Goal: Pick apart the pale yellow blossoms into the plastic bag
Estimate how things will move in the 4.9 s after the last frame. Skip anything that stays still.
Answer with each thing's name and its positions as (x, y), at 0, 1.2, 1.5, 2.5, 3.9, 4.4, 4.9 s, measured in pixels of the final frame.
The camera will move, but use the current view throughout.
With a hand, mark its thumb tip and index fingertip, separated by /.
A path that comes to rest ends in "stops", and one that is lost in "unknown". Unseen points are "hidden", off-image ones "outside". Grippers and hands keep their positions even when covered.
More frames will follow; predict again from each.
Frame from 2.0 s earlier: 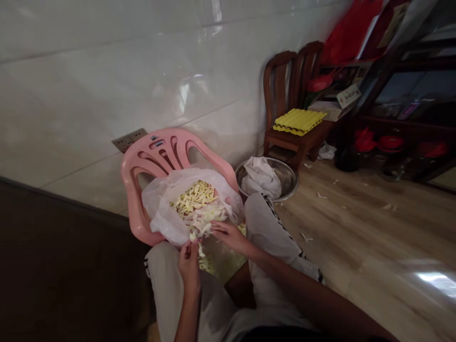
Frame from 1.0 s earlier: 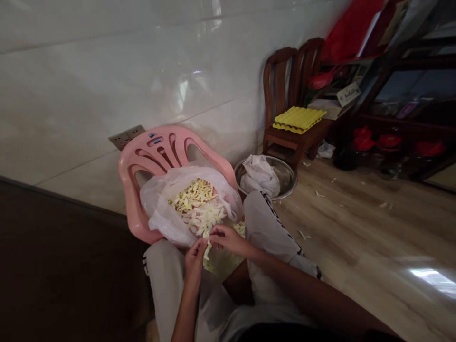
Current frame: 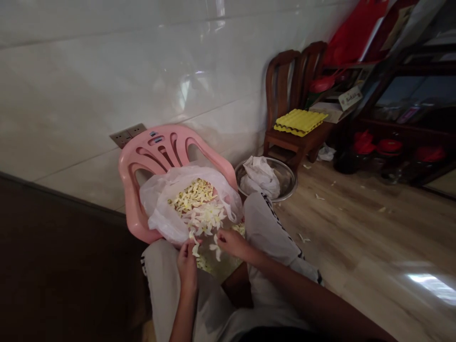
pale yellow blossom: (195, 244) (207, 245) (210, 245) (210, 246) (211, 246) (201, 244) (207, 244)
right hand: (218, 241)/(217, 243) (217, 241)/(217, 243) (210, 239)/(210, 242) (210, 236)/(212, 243) (212, 239)/(214, 243) (216, 247)/(220, 250) (209, 236)/(210, 241)

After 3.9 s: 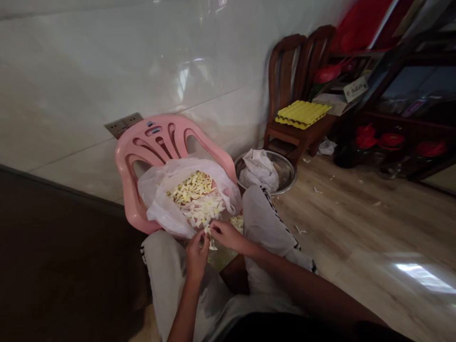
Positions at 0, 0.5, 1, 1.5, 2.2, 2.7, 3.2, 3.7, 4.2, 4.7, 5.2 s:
pale yellow blossom: (209, 237) (200, 235) (205, 234) (208, 235) (207, 235) (208, 235) (208, 235) (198, 234) (206, 233) stops
left hand: (208, 235)/(208, 229) (196, 229)/(196, 227) (206, 231)/(205, 228) (208, 232)/(207, 227) (207, 232)/(205, 228) (207, 234)/(207, 229) (209, 235)/(207, 230) (196, 230)/(195, 227) (206, 232)/(204, 228) stops
right hand: (211, 230)/(212, 234) (214, 238)/(218, 241) (207, 227)/(208, 232) (207, 228)/(209, 232) (208, 227)/(210, 232) (209, 230)/(211, 234) (208, 233)/(212, 238) (217, 244)/(220, 249) (207, 226)/(210, 233) (209, 227)/(211, 232) (210, 233)/(212, 237)

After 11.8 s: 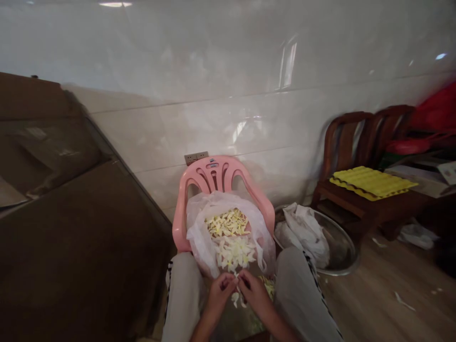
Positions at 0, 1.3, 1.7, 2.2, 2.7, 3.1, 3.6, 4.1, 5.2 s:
left hand: (237, 278)/(237, 283) (236, 275)/(235, 280) (234, 273)/(235, 280) (233, 275)/(231, 278) (233, 275)/(233, 276) (235, 276)/(233, 275) (234, 276)/(232, 275) (233, 276)/(232, 275) (236, 282)/(232, 294)

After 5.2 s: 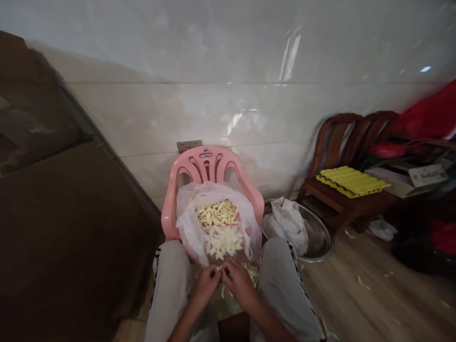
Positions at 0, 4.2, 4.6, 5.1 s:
pale yellow blossom: hidden hidden (221, 217) (217, 252)
left hand: (223, 268)/(219, 279) (223, 255)/(224, 268) (212, 245)/(217, 252) (215, 248)/(213, 260)
right hand: (225, 271)/(222, 275) (215, 213)/(214, 215) (219, 210)/(221, 218) (219, 249)/(219, 253)

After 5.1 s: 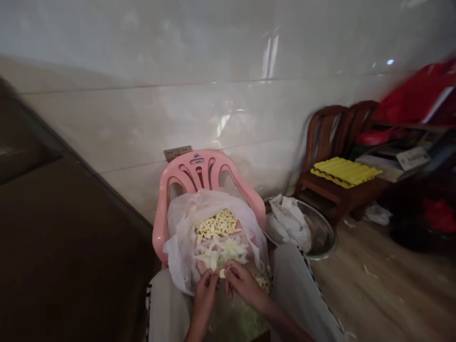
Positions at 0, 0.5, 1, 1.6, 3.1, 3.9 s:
left hand: (219, 269)/(217, 283) (221, 273)/(219, 282) (223, 274)/(218, 282) (228, 276)/(224, 282) (226, 273)/(218, 286) unknown
right hand: (223, 270)/(223, 273) (229, 269)/(224, 274) (227, 273)/(224, 287) (226, 273)/(228, 283) (227, 273)/(230, 285) (281, 272)/(237, 286)

